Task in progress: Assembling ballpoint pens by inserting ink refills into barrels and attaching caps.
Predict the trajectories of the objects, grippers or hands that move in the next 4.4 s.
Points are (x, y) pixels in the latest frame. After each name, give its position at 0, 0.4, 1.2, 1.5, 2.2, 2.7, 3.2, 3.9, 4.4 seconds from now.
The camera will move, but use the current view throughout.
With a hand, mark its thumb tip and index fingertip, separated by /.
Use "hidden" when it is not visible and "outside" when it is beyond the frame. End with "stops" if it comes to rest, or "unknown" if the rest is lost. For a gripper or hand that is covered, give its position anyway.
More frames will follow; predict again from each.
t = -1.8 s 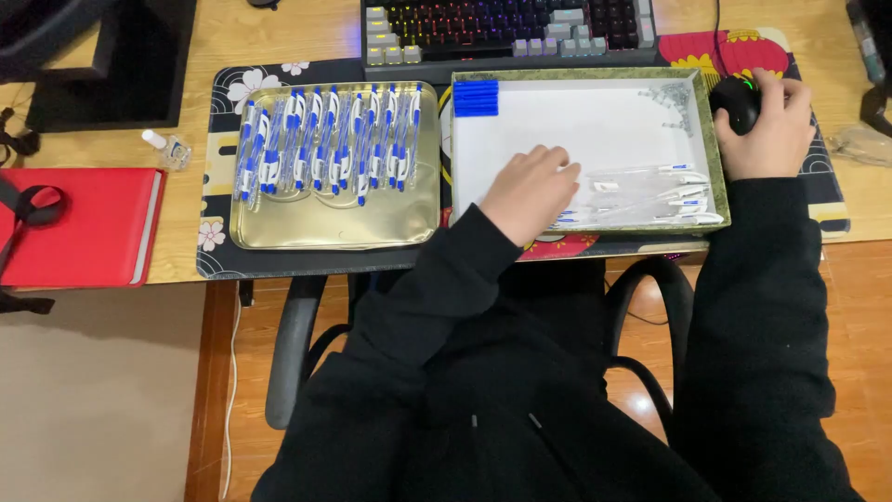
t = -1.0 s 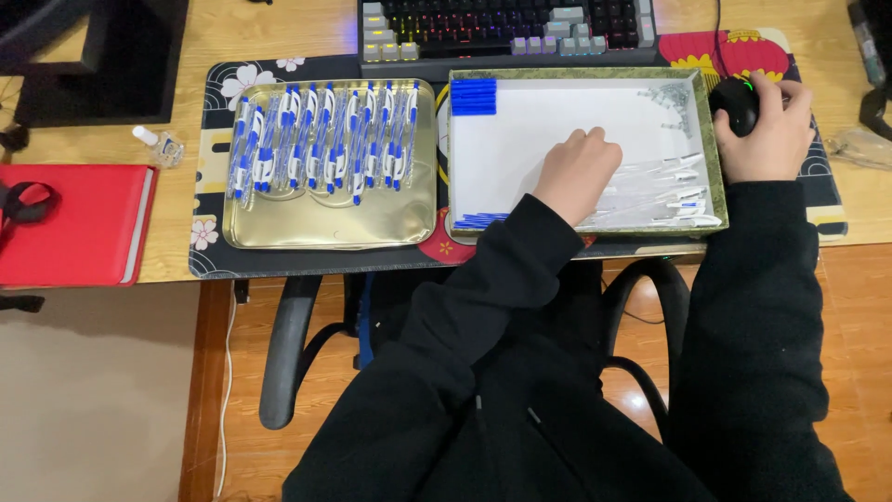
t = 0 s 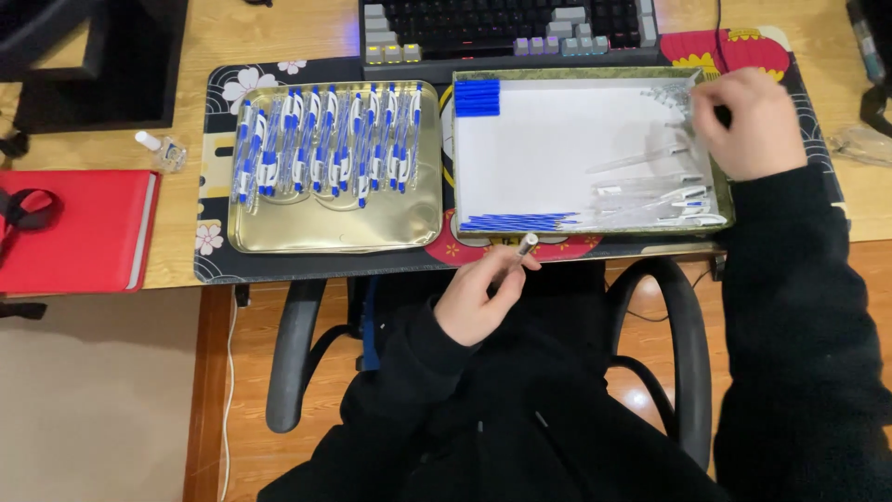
clear pen barrel with white clip: (516, 259) (526, 260) (550, 281) (547, 280) (544, 277) (540, 262) stops
small metal spring: hidden hidden hidden hidden hidden (594, 204) (565, 242) stops
black computer mouse with green logo: (729, 112) (741, 111) (750, 110) stops
left hand: (518, 271)/(533, 268) (527, 274)/(542, 268) (553, 292)/(559, 285) (549, 293)/(555, 288) (547, 289)/(549, 279) (537, 271)/(551, 248) (533, 267)/(548, 245) stops
right hand: (699, 98)/(695, 96) (750, 87)/(768, 63) (675, 109)/(675, 102) (659, 114)/(663, 114) (665, 118)/(664, 120) (608, 210)/(597, 208) (570, 244)/(558, 240) (568, 244)/(554, 233) (566, 237)/(558, 220)

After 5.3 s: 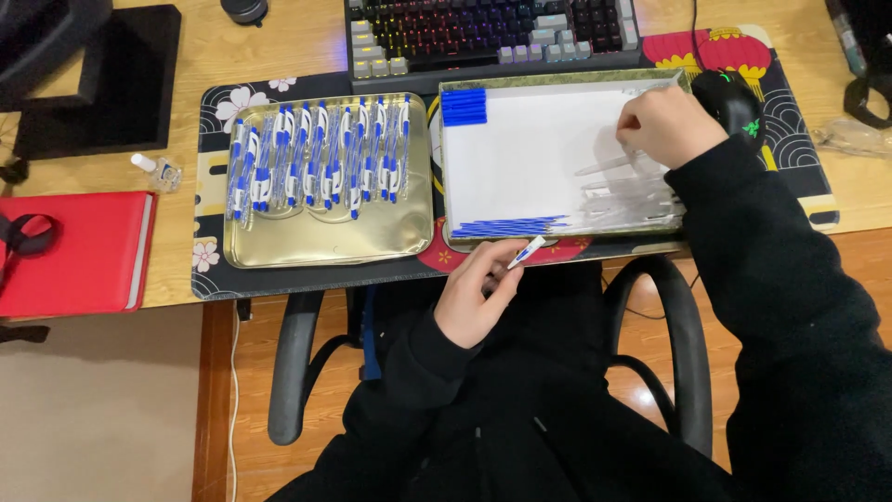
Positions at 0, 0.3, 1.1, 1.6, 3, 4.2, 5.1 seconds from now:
clear pen barrel with white clip: (513, 262) (516, 262) (516, 252) (493, 275) (467, 264) (459, 253) (473, 263)
thin blue ink refill: hidden hidden (588, 154) (573, 223) (470, 262) hidden hidden
blue pen plunger cap: hidden hidden hidden hidden hidden (513, 208) (504, 242)
left hand: (518, 271)/(525, 244) (518, 272)/(527, 246) (507, 269)/(525, 230) (517, 271)/(514, 261) (498, 252)/(493, 240) (472, 243)/(484, 230) (497, 255)/(498, 244)
right hand: (626, 127)/(630, 135) (538, 201)/(540, 197) (567, 188)/(577, 170) (563, 226)/(551, 221) (471, 168)/(468, 131) (512, 213)/(495, 210) (518, 240)/(502, 232)

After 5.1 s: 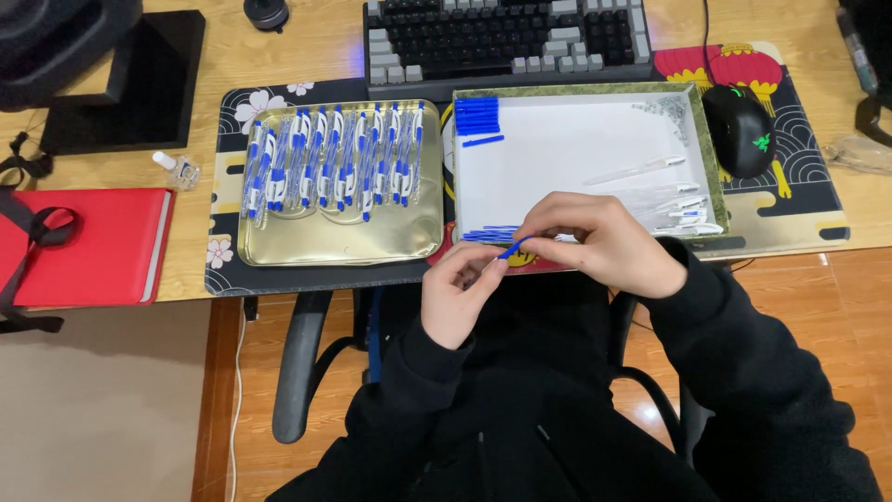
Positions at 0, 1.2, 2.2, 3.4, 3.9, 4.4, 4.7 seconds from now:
clear pen barrel with white clip: (481, 268) (466, 286) (472, 302) (383, 397) (372, 439) (359, 220) (347, 180)
blue pen plunger cap: (513, 248) (448, 255) hidden hidden hidden hidden hidden
left hand: (505, 261)/(506, 250) (444, 238)/(457, 284) (444, 243)/(460, 282) outside (423, 497)/(355, 473) (308, 160)/(328, 196) (326, 140)/(323, 113)
right hand: (526, 247)/(511, 238) (715, 113)/(729, 94) (722, 130)/(742, 94) unknown

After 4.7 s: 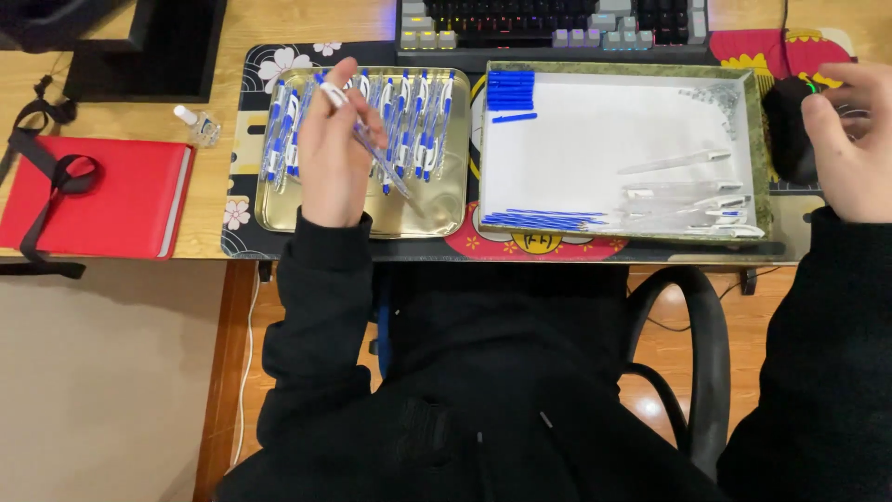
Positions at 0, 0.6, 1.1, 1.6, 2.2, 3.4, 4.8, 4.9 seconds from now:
clear pen barrel with white clip: (371, 145) (429, 156) (454, 164) hidden hidden (446, 155) stops
clear pen barrel with white clip: (675, 162) (675, 162) (675, 162) (675, 162) (666, 165) (523, 194) (508, 194) (505, 198)
left hand: (351, 100)/(350, 71) (442, 149)/(448, 136) (452, 179)/(462, 164) (462, 178)/(460, 164) (454, 176)/(460, 123) (486, 226)/(492, 215) (503, 252)/(522, 210) (504, 252)/(521, 212)
right hand: (811, 99)/(824, 70) (821, 105)/(831, 77) (820, 114)/(832, 87) (732, 148)/(728, 127) (672, 171)/(669, 158) (671, 123)/(681, 109) (691, 91)/(697, 97) (685, 91)/(696, 93)

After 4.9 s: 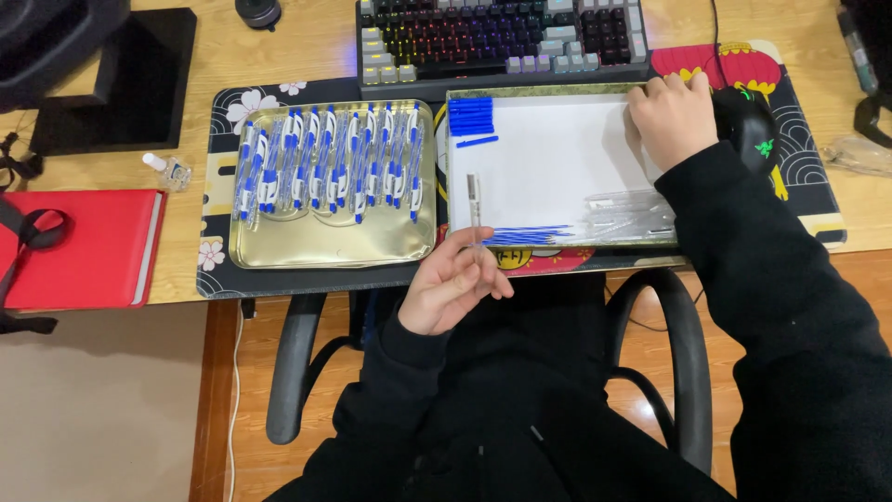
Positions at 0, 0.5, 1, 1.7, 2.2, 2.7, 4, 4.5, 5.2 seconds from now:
clear pen barrel with white clip: (475, 220) (477, 228) (494, 261) (498, 266) (503, 266) (504, 265) (479, 253) (466, 248) (462, 263)
small metal spring: hidden hidden (546, 200) (526, 247) (529, 249) (528, 247) hidden hidden hidden
left hand: (479, 271)/(492, 232) (483, 272)/(494, 224) (504, 271)/(513, 245) (504, 273)/(522, 236) (504, 274)/(523, 242) (498, 269)/(520, 238) (488, 256)/(497, 227) (473, 250)/(481, 218) (486, 256)/(490, 244)
right hand: (635, 106)/(646, 107) (657, 94)/(652, 96) (561, 202)/(549, 193) (539, 258)/(522, 255) (540, 256)/(526, 255) (538, 253)/(529, 252) (503, 237)/(506, 232) (503, 209)/(495, 203) (517, 203)/(515, 174)

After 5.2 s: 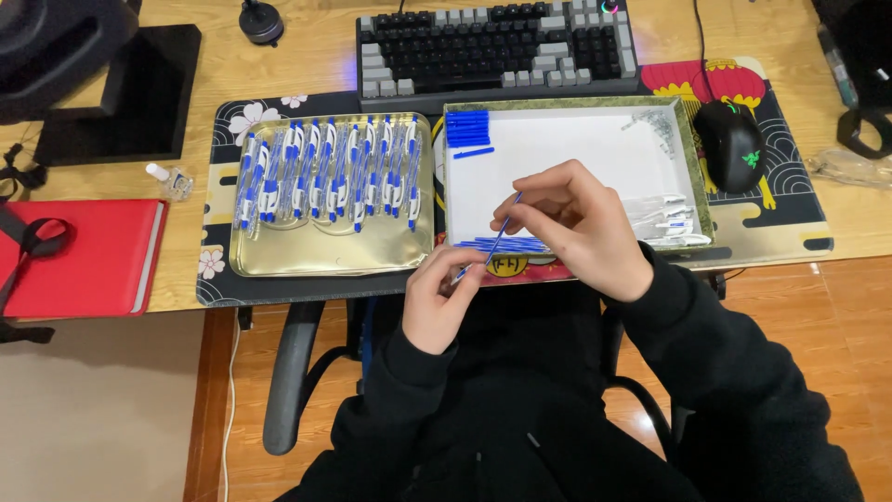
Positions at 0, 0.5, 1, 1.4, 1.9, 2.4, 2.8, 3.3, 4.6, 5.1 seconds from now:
clear pen barrel with white clip: (459, 275) (446, 274) (442, 272) (437, 273) (436, 266) (446, 274) (454, 277) (478, 291) (430, 309) (398, 309)
thin blue ink refill: (503, 227) (495, 236) (446, 266) (441, 267) hidden hidden hidden hidden hidden hidden
blue pen plunger cap: (474, 152) (474, 152) (474, 152) (468, 158) (477, 202) (485, 250) (487, 254) hidden hidden hidden
black computer mouse with green logo: (730, 146) (730, 146) (730, 146) (730, 146) (730, 146) (730, 146) (730, 146) (730, 146) (707, 134) (710, 131)
left hand: (483, 267)/(486, 256) (469, 259)/(472, 251) (466, 258)/(462, 241) (461, 255)/(462, 244) (457, 253)/(463, 238) (471, 263)/(473, 250) (483, 268)/(483, 254) (509, 286)/(502, 270) (402, 258)/(409, 286) (355, 260)/(370, 297)
right hand: (512, 216)/(510, 189) (527, 210)/(541, 193) (483, 186)/(477, 148) (489, 172)/(492, 162) (495, 204)/(493, 196) (501, 245)/(490, 242) (504, 252)/(494, 242) (524, 295)/(494, 279) (703, 135)/(713, 104) (706, 135)/(723, 90)

